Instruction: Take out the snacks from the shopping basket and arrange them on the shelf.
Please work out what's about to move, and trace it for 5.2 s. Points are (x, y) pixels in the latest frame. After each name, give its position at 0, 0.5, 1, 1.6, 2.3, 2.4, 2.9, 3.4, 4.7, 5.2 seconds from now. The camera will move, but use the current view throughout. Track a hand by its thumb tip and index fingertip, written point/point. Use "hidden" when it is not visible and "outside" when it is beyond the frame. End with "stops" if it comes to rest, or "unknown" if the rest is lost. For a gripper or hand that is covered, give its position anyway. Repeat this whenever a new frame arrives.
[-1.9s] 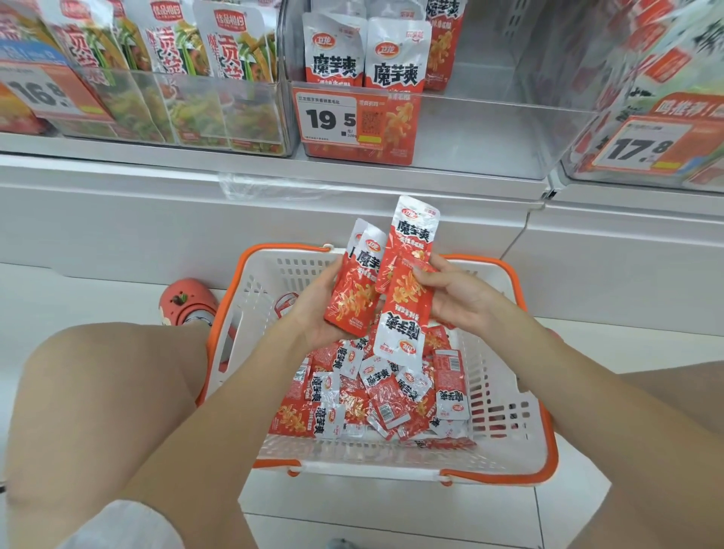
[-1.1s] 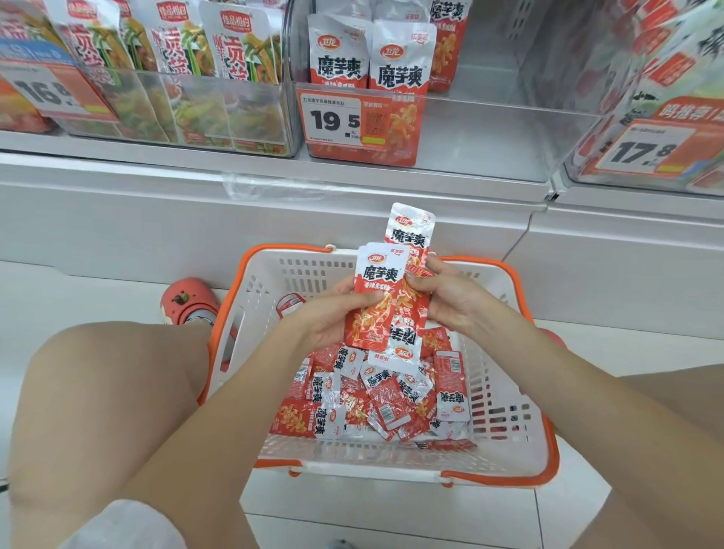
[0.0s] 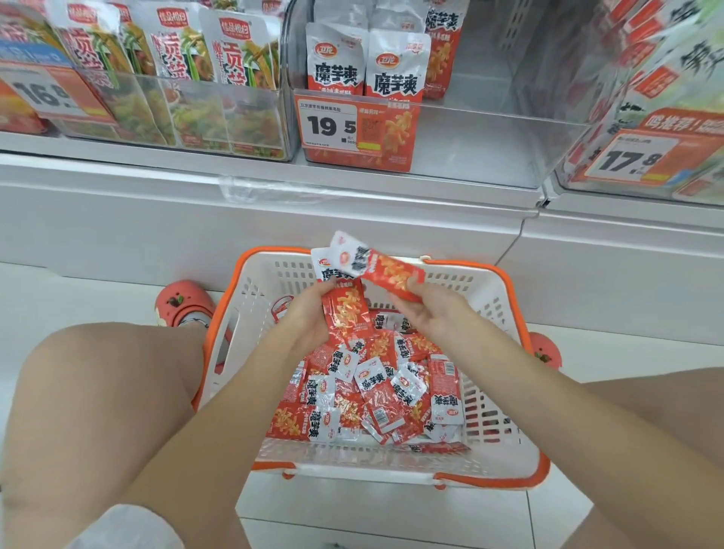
bunch of red and white snack packets: (356, 283) (346, 280) (381, 307) (385, 277) (485, 22) (473, 33) (442, 36) (441, 45) stops
bunch of red and white snack packets: hidden hidden hidden hidden hidden hidden hidden hidden (380, 374) (402, 317)
left hand: (339, 279)/(355, 284) (358, 274)/(361, 272) (394, 321)/(395, 310) (402, 322)/(408, 308) (363, 178)/(362, 149) (362, 177)/(363, 150) (361, 182)/(366, 153) (349, 202)/(366, 174) (331, 369)/(338, 359) (381, 332)/(367, 313)
right hand: (401, 284)/(406, 284) (349, 306)/(352, 317) (366, 290)/(368, 286) (371, 291)/(374, 274) (472, 41)/(486, 16) (461, 47)/(472, 27) (437, 55)/(457, 43) (487, 36)/outside (400, 389)/(408, 382) (419, 321)/(414, 314)

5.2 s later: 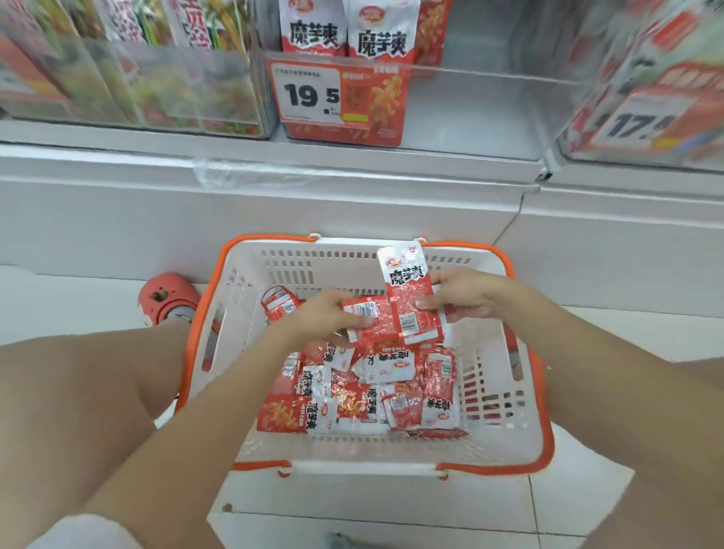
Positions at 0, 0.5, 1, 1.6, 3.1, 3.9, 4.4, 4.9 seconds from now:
bunch of red and white snack packets: (398, 303) (403, 257) (397, 214) (388, 198) (371, 175) (392, 180) (381, 157) outside
left hand: (376, 320)/(361, 300) (382, 277)/(381, 250) (346, 228)/(348, 217) (363, 204)/(366, 202) (391, 187)/(392, 163) (397, 235)/(419, 215) (398, 216)/(403, 202) (341, 127)/(340, 101)
right hand: (415, 307)/(411, 300) (420, 263)/(412, 247) (427, 211)/(423, 203) (383, 218)/(391, 195) (376, 150)/(351, 184) (370, 164)/(363, 166) (385, 171)/(379, 144) outside

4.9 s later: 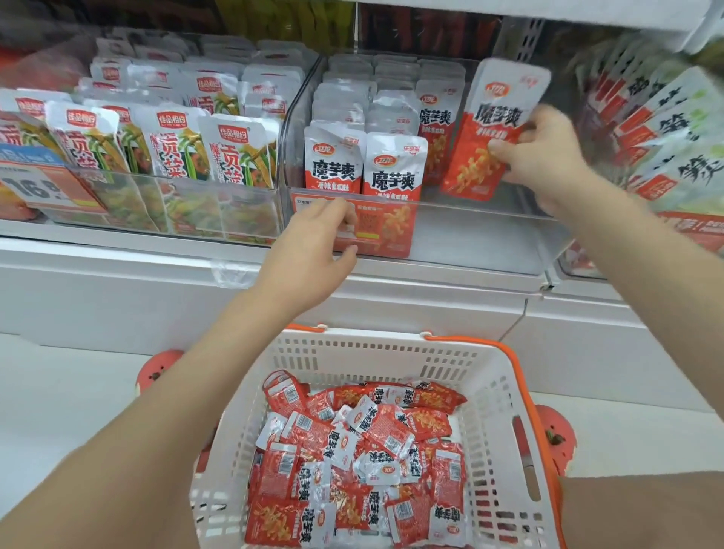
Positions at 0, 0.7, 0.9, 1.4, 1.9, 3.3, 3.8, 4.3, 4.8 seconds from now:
bunch of red and white snack packets: (493, 130) (438, 136) (437, 139) (440, 134) (440, 136) hidden hidden hidden (440, 139)
bunch of red and white snack packets: hidden hidden hidden hidden hidden hidden (354, 423) (358, 409) (376, 327)
left hand: (354, 247)/(354, 226) (359, 243)/(354, 224) (359, 248)/(356, 226) (361, 249)/(356, 227) (359, 251)/(356, 226) (315, 443)/(330, 401) (320, 424)/(323, 413) (342, 387)/(321, 386) (345, 289)/(383, 319)
right hand: (487, 146)/(495, 119) (429, 146)/(438, 147) (408, 156)/(435, 144) (414, 150)/(457, 130) (427, 187)/(458, 134) (350, 473)/(346, 437) (388, 451)/(387, 404) (384, 413)/(390, 404) (395, 329)/(402, 293)

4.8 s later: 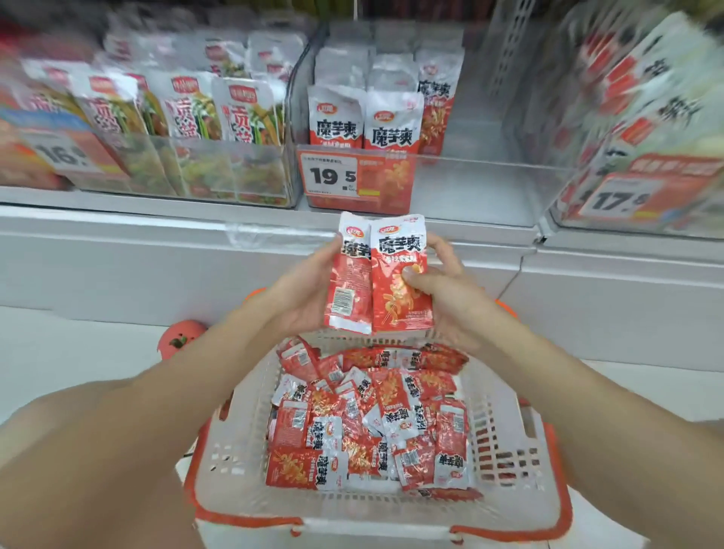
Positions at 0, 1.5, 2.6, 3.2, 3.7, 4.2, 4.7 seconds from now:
bunch of red and white snack packets: (379, 274) (459, 176) (439, 105) (441, 105) (436, 97) stops
left hand: (350, 239)/(385, 266) (419, 242)/(404, 227) (357, 217)/(355, 198) (355, 217)/(355, 195) (351, 277)/(357, 271) (299, 418)/(321, 401) (310, 441)/(323, 424)
right hand: (397, 275)/(402, 241) (452, 178)/(460, 155) (421, 147)/(439, 125) (420, 156)/(457, 125) (464, 132)/(475, 112) (379, 446)/(372, 421) (351, 463)/(352, 436)

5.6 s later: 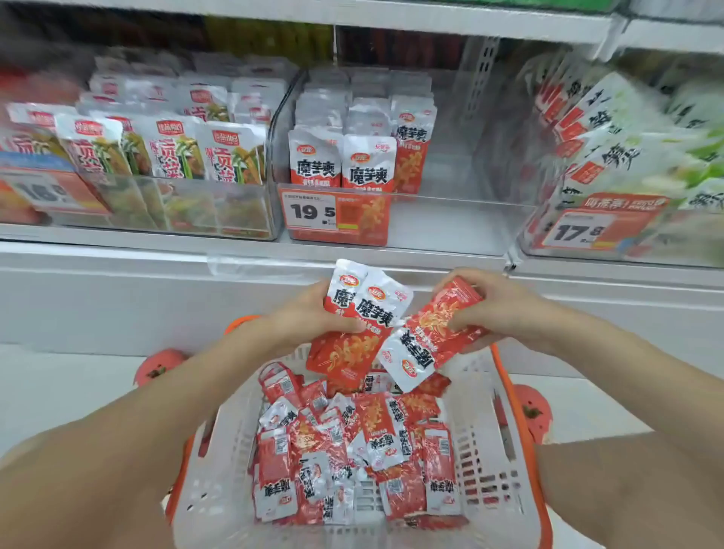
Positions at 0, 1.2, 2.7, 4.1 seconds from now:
bunch of red and white snack packets: (390, 328) (390, 321) (435, 145) (412, 149)
left hand: (370, 328)/(364, 296) (410, 367)/(421, 351) (327, 241)/(329, 211) (325, 252)/(334, 223)
right hand: (447, 328)/(431, 301) (356, 302)/(393, 254) (425, 154)/(439, 129) (403, 187)/(436, 145)

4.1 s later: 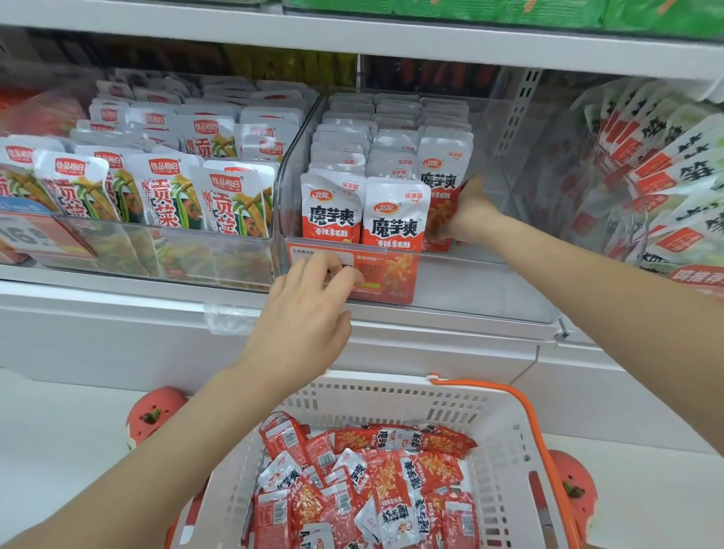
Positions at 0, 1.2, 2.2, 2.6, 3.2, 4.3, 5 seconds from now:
bunch of red and white snack packets: (442, 187) (446, 187) (442, 189) (444, 183) (443, 184) (441, 237) hidden
bunch of red and white snack packets: hidden hidden hidden hidden hidden (344, 498) (311, 500)
left hand: (338, 316)/(350, 283) (341, 311)/(346, 280) (337, 313)/(343, 285) (335, 315)/(342, 285) (328, 321)/(338, 291) (308, 492)/(316, 471) (279, 518)/(290, 455)
right hand: (430, 230)/(470, 182) (410, 211)/(450, 180) (415, 233)/(449, 195) (407, 225)/(440, 191) (410, 230)/(453, 197) (395, 508)/(388, 477) (321, 503)/(344, 480)

